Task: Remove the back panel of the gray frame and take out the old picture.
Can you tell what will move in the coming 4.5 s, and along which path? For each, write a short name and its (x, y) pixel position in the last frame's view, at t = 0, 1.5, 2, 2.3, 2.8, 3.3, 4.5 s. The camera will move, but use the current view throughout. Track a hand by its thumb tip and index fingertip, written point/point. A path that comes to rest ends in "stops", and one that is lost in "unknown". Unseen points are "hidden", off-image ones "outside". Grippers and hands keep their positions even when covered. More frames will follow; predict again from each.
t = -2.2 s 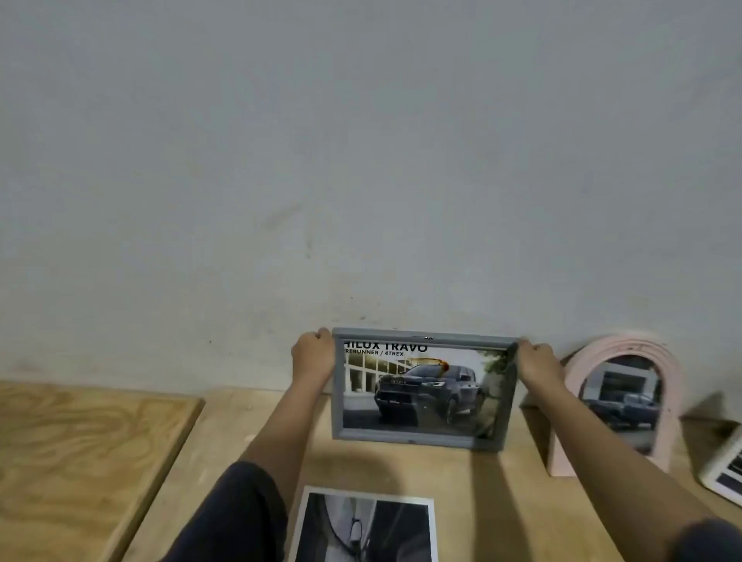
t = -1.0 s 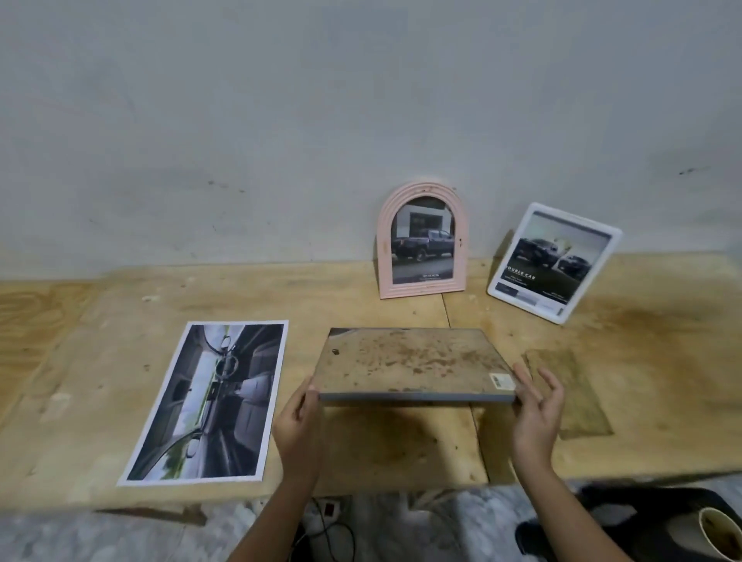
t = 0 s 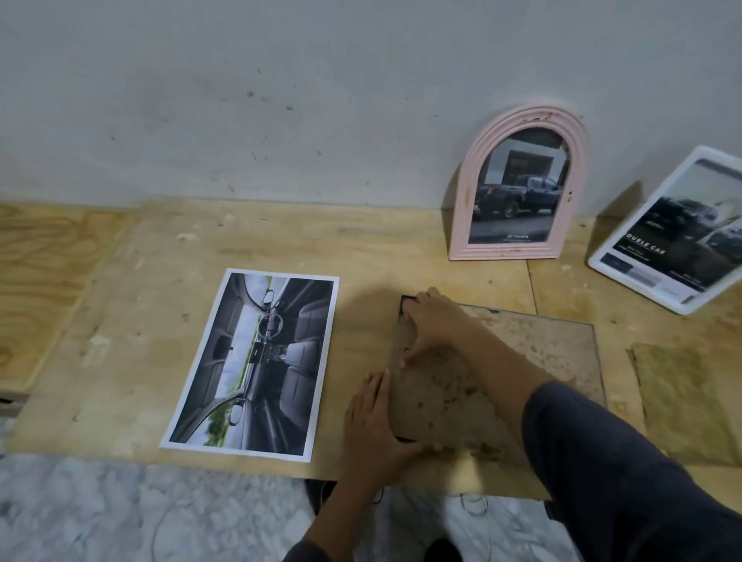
stained brown back panel: (499, 382) (540, 251) outside outside outside stops
dark pickup truck brochure picture: hidden (552, 434) (552, 434) (552, 434) (538, 411) (529, 406) (193, 383)
left hand: (441, 435)/(382, 364) (444, 429)/(388, 362) (450, 438)/(387, 365) (439, 432)/(384, 370) (438, 432)/(381, 379) (436, 430)/(379, 378) (100, 332)/(104, 355)
right hand: (398, 359)/(406, 314) outside outside unknown

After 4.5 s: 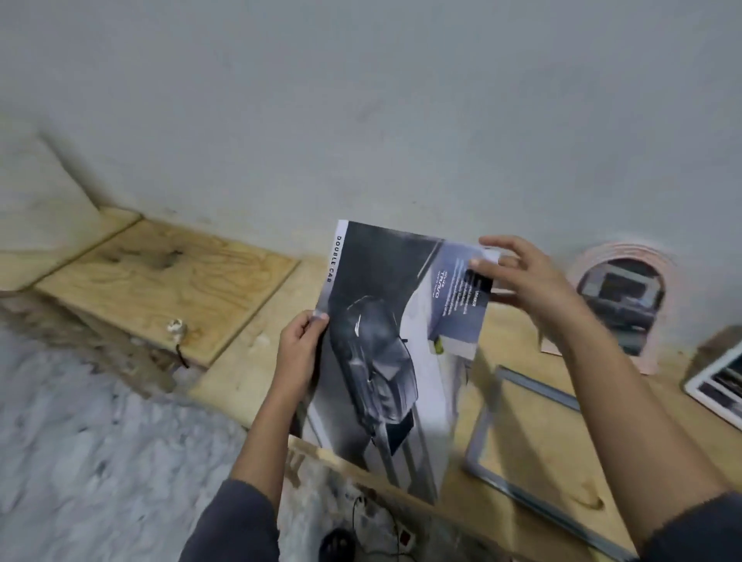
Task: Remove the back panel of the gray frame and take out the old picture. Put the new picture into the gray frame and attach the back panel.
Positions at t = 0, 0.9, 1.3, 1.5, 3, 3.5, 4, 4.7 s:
dark pickup truck brochure picture: (392, 353) (284, 354) (275, 354) stops
white-bordered car interior picture: (366, 385) (366, 385) (369, 382) (368, 383) (586, 460) (585, 459) (593, 478) (593, 478)
left hand: (328, 318)/(331, 330) (271, 345)/(239, 319) (353, 356)/(341, 331) (352, 350)/(338, 333) (569, 493)/(558, 448) (572, 500)/(555, 447) outside outside
right hand: (467, 265)/(473, 244) (315, 347)/(324, 335) (403, 378)/(427, 377) (408, 380)/(419, 380) (632, 498)/(669, 453) (615, 482)/(668, 467) outside outside

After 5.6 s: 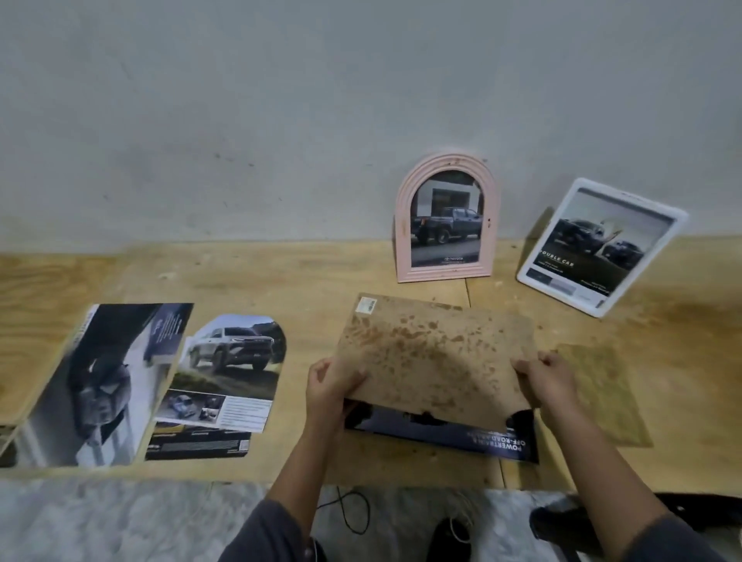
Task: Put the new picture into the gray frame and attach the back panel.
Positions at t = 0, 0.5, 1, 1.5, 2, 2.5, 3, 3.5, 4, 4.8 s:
gray rectangular picture frame: (441, 400) (441, 400) (441, 400) (441, 400) (441, 400) (441, 400) (441, 400) (439, 380) (473, 299) (441, 371)
stained brown back panel: (437, 362) (448, 383) (435, 380) (436, 374) (437, 376) (436, 377) (437, 378) (440, 378) (476, 304) hidden
white-bordered car interior picture: (446, 431) hidden hidden hidden hidden hidden hidden hidden hidden (441, 372)
left hand: (367, 367)/(347, 361) (361, 394)/(350, 386) (391, 402)/(351, 358) (420, 424)/(379, 347) (382, 430)/(382, 355) (377, 422)/(381, 355) (372, 412)/(380, 361) (347, 360)/(351, 362) (334, 299)/(349, 294) (349, 387)/(355, 375)
right hand: (514, 361)/(519, 362) (531, 383)/(527, 382) (471, 391)/(511, 357) (450, 425)/(476, 353) (480, 437)/(476, 360) (477, 433)/(475, 361) (487, 426)/(482, 368) (485, 379)/(528, 370) (611, 316)/(599, 310) (585, 379)/(589, 369)

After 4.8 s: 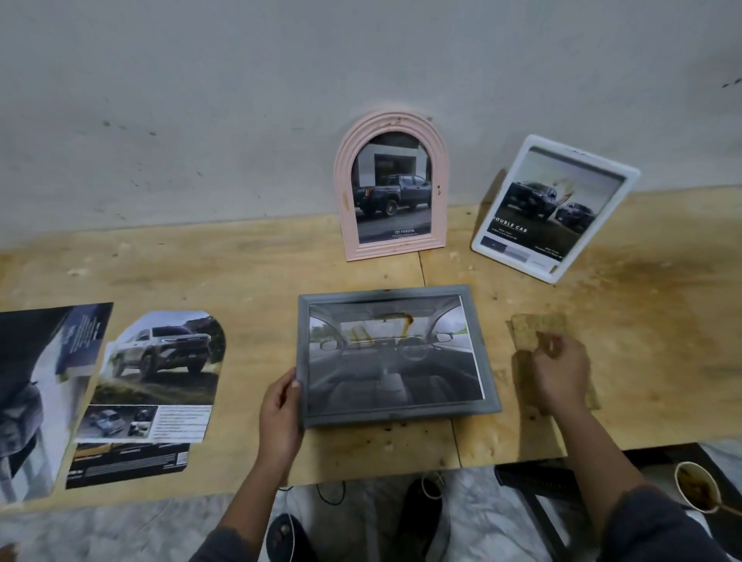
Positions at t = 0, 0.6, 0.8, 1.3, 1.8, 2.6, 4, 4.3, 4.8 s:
olive-yellow cloth: (550, 359) (495, 316) (419, 308) (382, 338) (378, 342) (311, 365) (432, 288) (459, 286) (479, 346)
left hand: (296, 382)/(302, 368) (315, 341)/(314, 325) (404, 304)/(388, 293) (382, 344)/(375, 351) (396, 373)/(405, 364) (305, 407)/(301, 413) (309, 364)/(297, 386) stops
right hand: (537, 351)/(541, 339) (498, 289)/(497, 290) (422, 300)/(433, 257) (387, 322)/(393, 313) (408, 309)/(363, 328) (301, 388)/(292, 372) (449, 291)/(427, 288) (474, 296)/(457, 287) (497, 357)/(481, 348)

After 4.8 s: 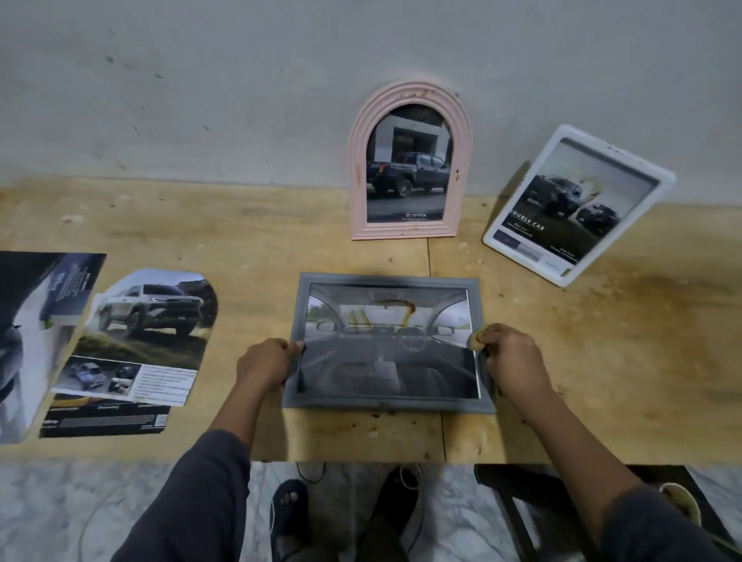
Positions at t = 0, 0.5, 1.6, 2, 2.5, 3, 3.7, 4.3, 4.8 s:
olive-yellow cloth: (478, 341) (475, 403) (353, 407) (437, 315) (401, 299) (370, 305) (381, 366) (441, 340) (422, 317)
left hand: (300, 338)/(287, 359) (303, 339)/(292, 365) (300, 338)/(289, 346) (313, 336)/(289, 313) stops
right hand: (495, 354)/(480, 344) (477, 419)/(465, 404) (346, 394)/(332, 383) (434, 319)/(436, 306) (397, 318)/(411, 289) (369, 326)/(363, 292) (393, 355)/(375, 365) (457, 321)/(438, 320) (405, 317)/(414, 302)

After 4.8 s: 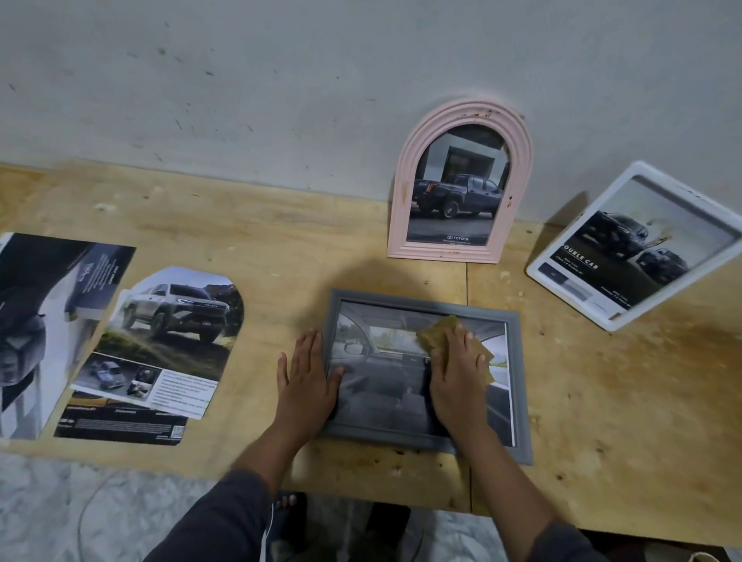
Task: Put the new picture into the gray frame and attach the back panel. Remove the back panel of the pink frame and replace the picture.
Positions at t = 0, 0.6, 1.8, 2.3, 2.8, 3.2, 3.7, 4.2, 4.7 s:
gray rectangular picture frame: (424, 374) (424, 374) (424, 374) (424, 374) (424, 374) (421, 378) (280, 243) (246, 150) (234, 135)
white-bordered car interior picture: (422, 374) (422, 374) (422, 374) (422, 374) (422, 374) (419, 378) (281, 245) (245, 153) (234, 137)
olive-yellow cloth: (454, 348) (390, 340) (390, 313) (429, 413) (575, 392) (578, 407) stops
left hand: (338, 368)/(314, 330) (338, 367)/(315, 330) (337, 368)/(316, 329) (339, 365)/(316, 329) (336, 364)/(316, 330) (323, 396)/(318, 380) (156, 251)/(141, 226) (155, 161)/(149, 142) (166, 157)/(145, 125)
right hand: (439, 349)/(448, 332) (377, 350)/(377, 322) (399, 310)/(393, 324) (426, 399)/(437, 421) (568, 413)/(570, 390) (509, 440)/(513, 400) (382, 304)/(390, 273) (341, 180)/(351, 180) (337, 197)/(355, 181)

